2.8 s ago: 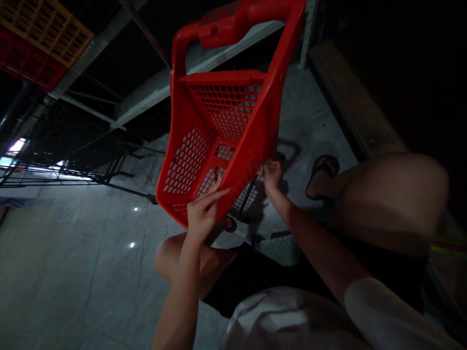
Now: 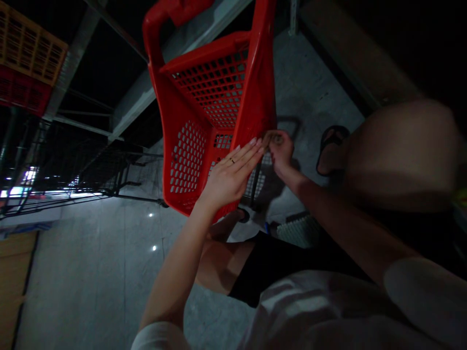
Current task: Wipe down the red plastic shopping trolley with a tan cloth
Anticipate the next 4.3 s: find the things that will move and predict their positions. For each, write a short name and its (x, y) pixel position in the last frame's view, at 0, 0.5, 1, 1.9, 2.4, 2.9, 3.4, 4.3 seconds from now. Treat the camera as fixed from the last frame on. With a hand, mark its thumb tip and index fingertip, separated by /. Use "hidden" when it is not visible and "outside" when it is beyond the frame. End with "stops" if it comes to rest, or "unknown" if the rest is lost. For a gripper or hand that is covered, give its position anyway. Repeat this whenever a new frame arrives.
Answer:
red plastic shopping trolley: (215, 115) (213, 118) (213, 113) (239, 129) (244, 126) (232, 130) (207, 131) (205, 118)
tan cloth: (271, 139) (241, 201) (258, 165) (284, 155) (344, 117) (337, 53) (282, 100) (273, 108)
left hand: (245, 172)/(268, 148) (243, 161)/(266, 144) (246, 165)/(269, 148) (240, 181)/(257, 158) (237, 179)/(251, 159) (231, 166)/(215, 144) (278, 127)/(271, 73) (260, 145)/(273, 100)
right hand: (272, 140)/(269, 136) (236, 204)/(238, 194) (249, 169)/(251, 162) (288, 152)/(292, 141) (355, 88)/(335, 88) outside/(319, 10) (289, 62)/(268, 59) (265, 88)/(285, 97)

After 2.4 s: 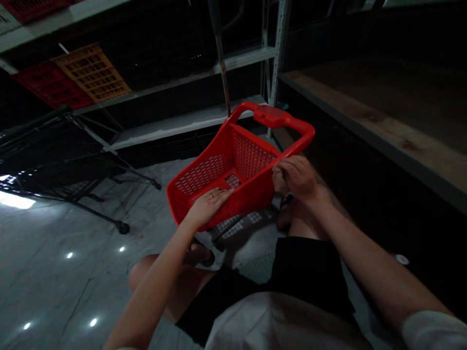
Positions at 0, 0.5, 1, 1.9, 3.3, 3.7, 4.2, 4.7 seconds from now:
red plastic shopping trolley: (233, 170) (226, 170) (214, 165) (215, 159) (214, 158) (211, 152) (214, 152) (216, 152)
tan cloth: (280, 180) (277, 154) (254, 163) (250, 164) (225, 186) (224, 175) (230, 182) (231, 176)
left hand: (220, 203)/(232, 192) (219, 193)/(213, 175) (251, 174)/(251, 152) (241, 180)/(250, 161) (227, 189)/(220, 175) (229, 185)/(224, 171) (236, 191)/(234, 178) (241, 188)/(238, 174)
right hand: (283, 169)/(276, 166) (277, 139)/(271, 139) (257, 151)/(250, 147) (247, 156)/(255, 162) (246, 157)/(252, 161) (229, 162)/(237, 163) (233, 158)/(242, 159) (233, 156)/(242, 157)

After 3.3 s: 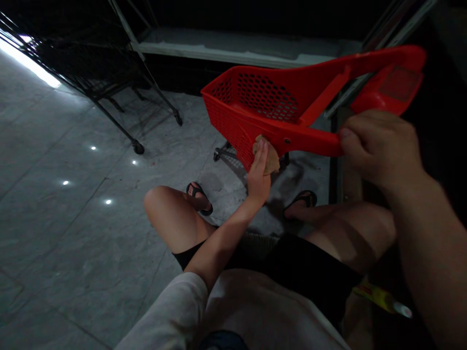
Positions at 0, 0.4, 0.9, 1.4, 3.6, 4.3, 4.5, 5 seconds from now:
red plastic shopping trolley: (281, 112) (279, 101) (282, 102) (285, 103) (302, 96) (292, 115) (290, 118) (283, 137)
tan cloth: (267, 156) (273, 142) (270, 153) (276, 147) (268, 137) (272, 131) (305, 152) (239, 155)
left hand: (267, 161)/(269, 139) (272, 157)/(276, 137) (271, 166)/(278, 150) (280, 166)/(286, 148) (274, 146)/(273, 122) (266, 135)/(280, 125) (291, 159)/(304, 139) (235, 164)/(245, 147)
right hand: (337, 132)/(338, 142) (301, 128)/(306, 134) (310, 124)/(314, 132) (312, 121)/(316, 129) (301, 106)/(301, 111) (333, 129)/(329, 144) (355, 133)/(344, 148) (372, 142)/(362, 157)

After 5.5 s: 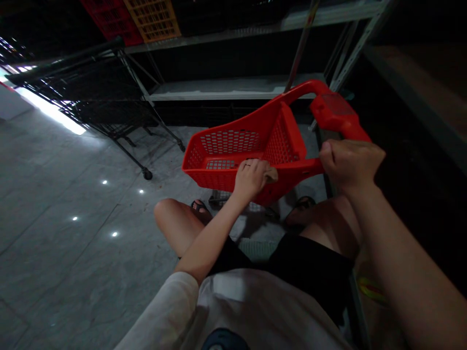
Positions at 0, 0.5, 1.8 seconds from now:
tan cloth: (269, 175) (256, 171) (260, 178)
left hand: (264, 175)/(265, 167) (252, 174)/(256, 166) (259, 184)/(252, 178)
right hand: (323, 146)/(326, 159) (354, 143)/(333, 150) (263, 153)/(260, 151)

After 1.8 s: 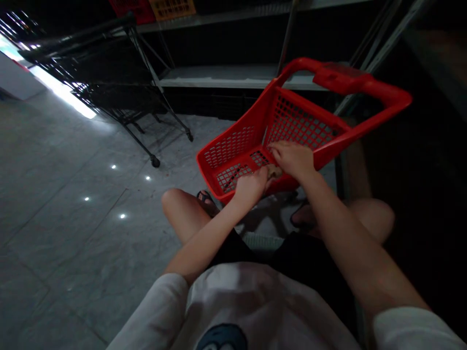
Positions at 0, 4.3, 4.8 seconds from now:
red plastic shopping trolley: (277, 138) (299, 165) (291, 165)
tan cloth: (273, 173) (274, 178) (258, 172)
left hand: (271, 179)/(264, 172) (271, 184)/(268, 173) (260, 179)/(260, 170)
right hand: (279, 147)/(275, 144) (284, 185)/(284, 176) (285, 173)/(284, 174)

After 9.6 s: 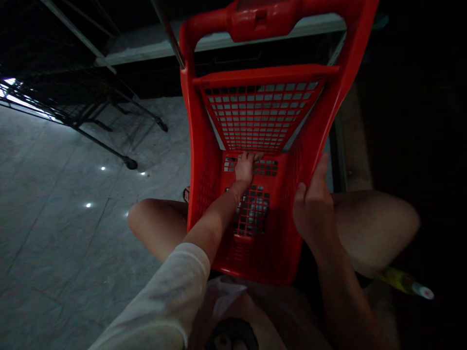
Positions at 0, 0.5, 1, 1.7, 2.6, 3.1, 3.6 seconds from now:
red plastic shopping trolley: (259, 151) (255, 147) (253, 148) (251, 152) (238, 150) (256, 146) (254, 146)
tan cloth: (252, 156) (274, 164) (241, 158) (222, 154) (235, 158) (243, 161) (266, 190)
left hand: (253, 161)/(256, 157) (270, 170)/(275, 167) (245, 170)/(242, 160) (224, 165)/(227, 152) unknown
right hand: (299, 184)/(314, 154) (299, 184)/(317, 148) (293, 181)/(309, 145) (285, 180)/(302, 146) (276, 167)/(287, 134) (289, 172)/(306, 139) (290, 168)/(306, 135)

